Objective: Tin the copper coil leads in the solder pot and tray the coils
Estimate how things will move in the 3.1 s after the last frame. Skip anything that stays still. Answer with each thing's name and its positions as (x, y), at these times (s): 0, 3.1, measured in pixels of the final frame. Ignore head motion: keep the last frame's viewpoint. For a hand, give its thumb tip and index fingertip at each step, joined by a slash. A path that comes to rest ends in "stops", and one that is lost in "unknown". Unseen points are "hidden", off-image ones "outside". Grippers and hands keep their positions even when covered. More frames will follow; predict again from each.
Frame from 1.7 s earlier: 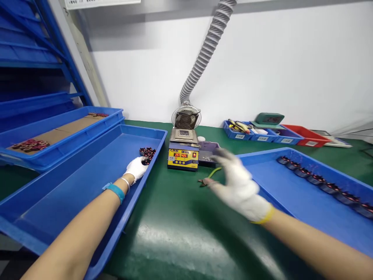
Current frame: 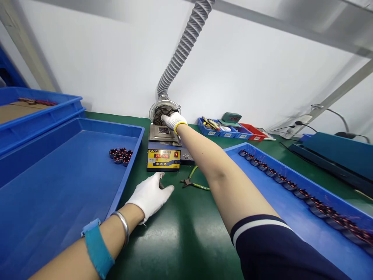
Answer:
left hand: (171, 185)/(165, 173) (86, 156)/(83, 153)
right hand: (161, 113)/(168, 116) outside/(76, 279)

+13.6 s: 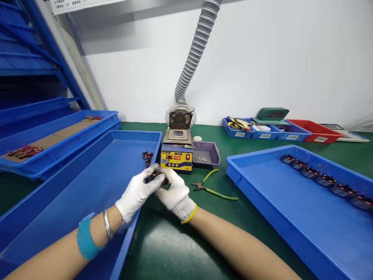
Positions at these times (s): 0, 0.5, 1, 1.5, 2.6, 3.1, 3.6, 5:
copper-wound coil: (157, 178) (156, 181) (158, 179) (172, 159) (175, 117) (176, 118) (183, 118) (184, 121)
left hand: (162, 174)/(159, 165) (122, 149)/(134, 154) (130, 155)/(130, 155) (165, 190)/(166, 184) (167, 200)/(163, 196) stops
right hand: (155, 185)/(154, 171) (148, 188)/(153, 169) (151, 185)/(155, 169) (166, 165)/(173, 153) (173, 123)/(181, 118) (173, 122)/(182, 117) (179, 114)/(183, 121) (177, 124)/(181, 128)

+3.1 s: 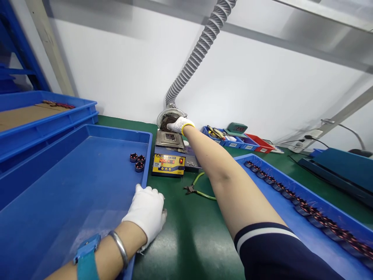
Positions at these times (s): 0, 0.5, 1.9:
copper-wound coil: (171, 121) (181, 122) (180, 125)
right hand: (168, 125)/(176, 120) (178, 118)/(180, 125) (173, 127)/(176, 132)

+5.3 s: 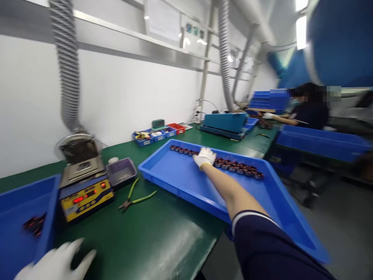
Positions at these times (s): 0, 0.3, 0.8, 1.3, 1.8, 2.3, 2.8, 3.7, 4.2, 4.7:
copper-wound coil: (43, 229) (43, 229) (35, 234) (44, 241) (63, 227) (57, 236) (54, 249) (63, 231) (56, 247) (61, 238)
right hand: (194, 153)/(201, 149) (135, 177)/(134, 163) outside (50, 265)/(65, 218) (57, 244)/(58, 218) (61, 251)/(48, 234) (57, 262)/(40, 256) (62, 240)/(53, 234) (56, 265)/(50, 243) (60, 254)/(55, 231)

